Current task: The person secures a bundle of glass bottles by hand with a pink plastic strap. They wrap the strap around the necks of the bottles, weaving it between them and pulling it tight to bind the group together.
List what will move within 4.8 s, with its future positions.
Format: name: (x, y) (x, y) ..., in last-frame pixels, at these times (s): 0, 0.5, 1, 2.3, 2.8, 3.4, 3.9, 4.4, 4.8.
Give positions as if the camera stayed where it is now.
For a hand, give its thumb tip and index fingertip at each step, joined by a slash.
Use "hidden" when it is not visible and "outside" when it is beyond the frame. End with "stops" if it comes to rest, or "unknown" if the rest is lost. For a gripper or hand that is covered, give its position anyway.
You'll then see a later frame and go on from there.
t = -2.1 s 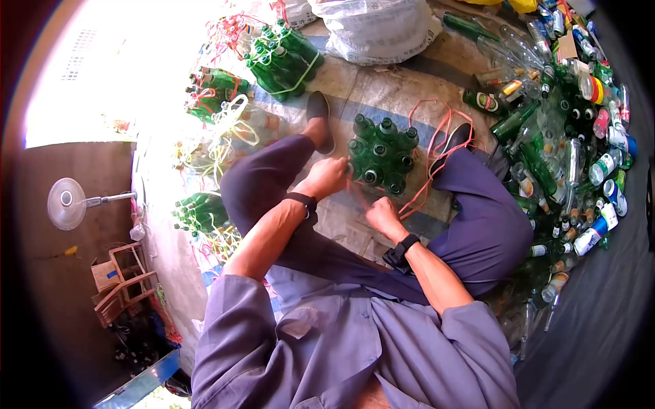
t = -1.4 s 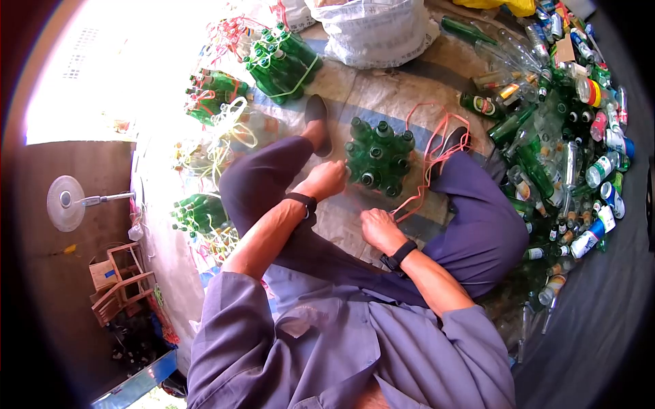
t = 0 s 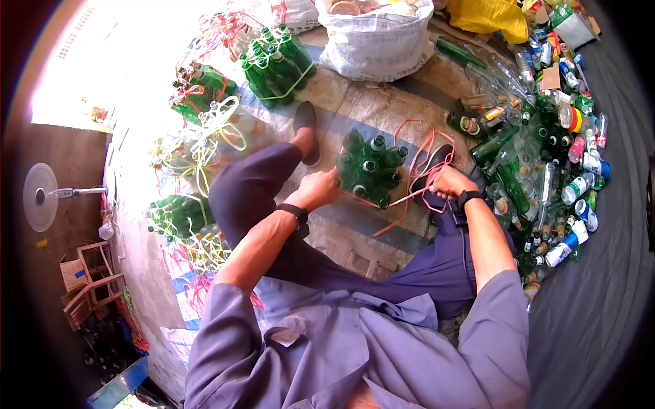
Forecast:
pink plastic strap: (411, 189) (417, 167) (411, 156) (398, 158) (395, 161) (365, 163) (355, 175) (338, 193) (334, 190)
left hand: (342, 181)/(336, 171) (343, 178)/(339, 168) (402, 150)/(402, 147) (344, 135)/(343, 132) (331, 157)/(331, 157) (322, 168)/(323, 167) (325, 165)/(324, 164) (326, 178)/(325, 178) (325, 210)/(319, 208)
right hand: (431, 186)/(435, 190) (427, 153)/(431, 157) (412, 120)/(410, 124) (392, 134)/(392, 139) (394, 130)/(390, 131) (385, 162)/(381, 157) (372, 182)/(376, 184) (356, 245)/(365, 242) (344, 200)/(346, 207)

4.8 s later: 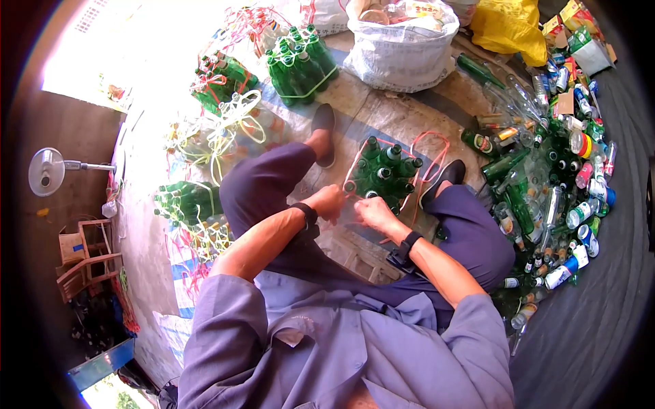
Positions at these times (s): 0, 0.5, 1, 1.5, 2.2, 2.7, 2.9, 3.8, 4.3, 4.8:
pink plastic strap: (348, 193) (352, 176) (382, 212) stops
left hand: (336, 212)/(330, 210) (342, 230)/(342, 229) (363, 180)/(362, 165) (372, 167)/(377, 146) (370, 163)/(375, 149) (370, 160)/(373, 152) (371, 160)/(374, 152) (371, 161)/(369, 150) (370, 161)/(368, 152) (368, 167)/(367, 148)
right hand: (357, 204)/(358, 211) (346, 192)/(341, 197) (342, 204)/(338, 203) (346, 200)/(340, 204) (353, 203)/(347, 211) (346, 211)/(345, 216) (344, 216)/(344, 218) (347, 215)/(349, 223) stops

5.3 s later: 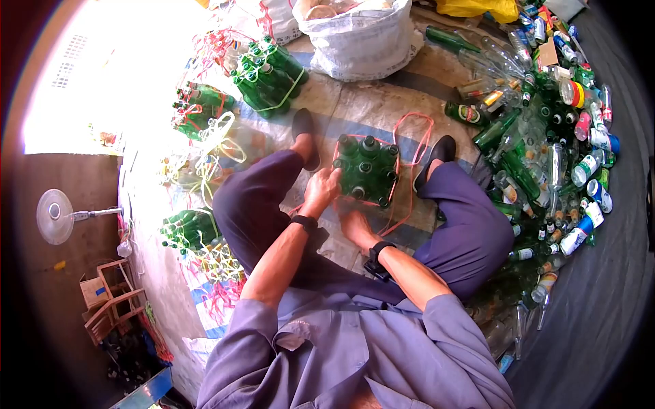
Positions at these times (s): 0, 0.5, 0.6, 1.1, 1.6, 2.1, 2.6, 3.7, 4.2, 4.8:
pink plastic strap: (366, 203) (365, 203) (365, 203) (365, 202) (368, 203) (366, 204) (326, 167) (333, 172) (327, 167) (361, 202)
left hand: (340, 168)/(334, 174) (341, 176)/(339, 167) (342, 177)/(340, 169) (337, 178)/(339, 181) (339, 179)/(334, 175) (336, 181)/(333, 181) (334, 180)/(331, 184) (345, 182)/(338, 182) (337, 180)/(336, 180) (338, 181)/(338, 178)
right hand: (338, 209)/(340, 217) (342, 216)/(338, 211) (338, 211)/(339, 215) (337, 212)/(340, 214) (340, 214)/(339, 212) (336, 221)/(338, 218) (337, 191)/(341, 194) (325, 155)/(329, 162) (324, 151)/(332, 163) (379, 157)/(395, 149)

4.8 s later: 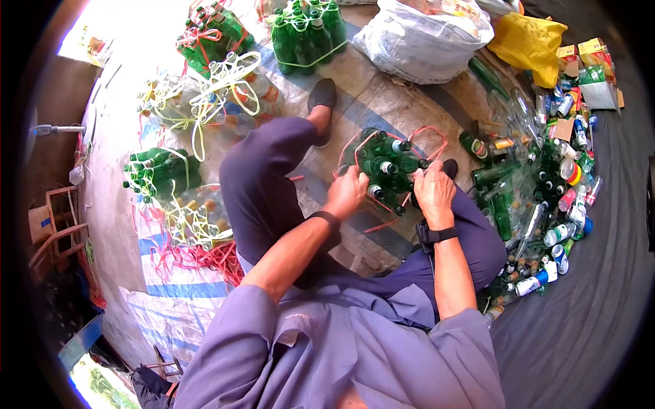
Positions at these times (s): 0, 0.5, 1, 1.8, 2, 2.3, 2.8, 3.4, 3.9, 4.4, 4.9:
pink plastic strap: (381, 204) (383, 205) (382, 203) (358, 153) (356, 151) (353, 152) (351, 148) (359, 191) (355, 190) (369, 197) (378, 201)
left hand: (364, 175)/(361, 171) (358, 178)/(359, 176) (358, 171)/(356, 168) (360, 177)/(360, 173) (362, 177)/(361, 171) (362, 175)/(358, 172) (361, 170)/(354, 168) (352, 166)/(350, 167) (359, 169)/(360, 170) (356, 164)/(356, 169) (364, 174)/(370, 172)
right hand: (416, 170)/(431, 167) (406, 181)/(412, 188) (411, 186)/(419, 183) (383, 160)/(392, 168) (379, 155)/(382, 166) (378, 154)/(379, 167) (374, 156)/(376, 170) (394, 171)/(395, 172) (484, 237)/(494, 219) (450, 264)/(452, 268) (451, 270)/(455, 272)

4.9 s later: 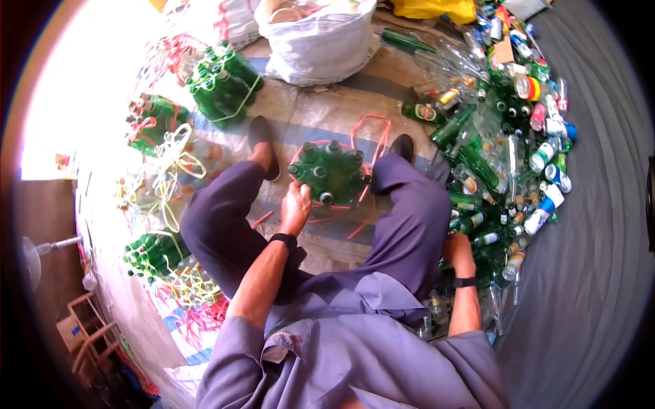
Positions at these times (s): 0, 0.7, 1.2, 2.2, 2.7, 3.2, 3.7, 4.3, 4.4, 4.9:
pink plastic strap: (330, 207) (338, 208) (337, 208) (335, 206) (335, 206) (335, 208) (331, 209) (304, 199) (304, 199) (305, 205)
green glass bottle: hidden (397, 164) (331, 180) (333, 179) (339, 179) (342, 182) (340, 187) hidden hidden hidden
left hand: (306, 188)/(310, 184) (306, 187)/(303, 184) (305, 185)/(300, 184) (309, 188)/(304, 185) (307, 188)/(307, 188) (307, 184)/(298, 183) (311, 194)/(296, 191) (331, 237)/(332, 232) (332, 238)/(333, 233) (301, 226)/(309, 217)
right hand: (440, 241)/(447, 241) (434, 194)/(442, 167) (345, 187)/(354, 184) (340, 174)/(348, 168) (337, 175)/(345, 173) (339, 178)/(345, 178) (336, 181)/(346, 176) (309, 211)/(314, 213) (309, 210)/(311, 214) (311, 212)/(308, 215)

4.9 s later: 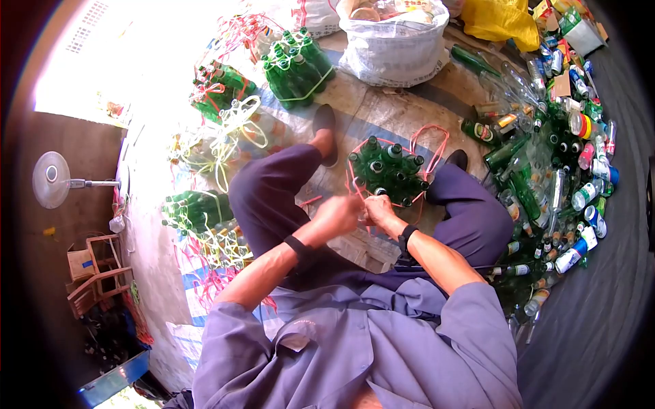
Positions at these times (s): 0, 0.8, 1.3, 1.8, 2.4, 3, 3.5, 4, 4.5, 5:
pink plastic strap: (358, 192) (396, 206) (393, 208) (391, 205) (417, 196) (420, 193) (388, 188) (387, 189) (392, 194) (392, 201)
left hand: (351, 210)/(361, 204) (386, 166)/(382, 157) (389, 161)/(380, 156) (389, 160)/(378, 154) (388, 160)/(377, 156) (386, 166)/(377, 157) (383, 195)/(384, 189) stops
right hand: (363, 201)/(358, 204) (363, 200)/(361, 204) (360, 211)/(357, 210) (367, 214)/(360, 217) (385, 195)/(385, 204) (391, 185)/(393, 189) (394, 186)/(394, 187) (392, 185)/(396, 190) (397, 197)/(396, 201) (394, 206)/(393, 211)

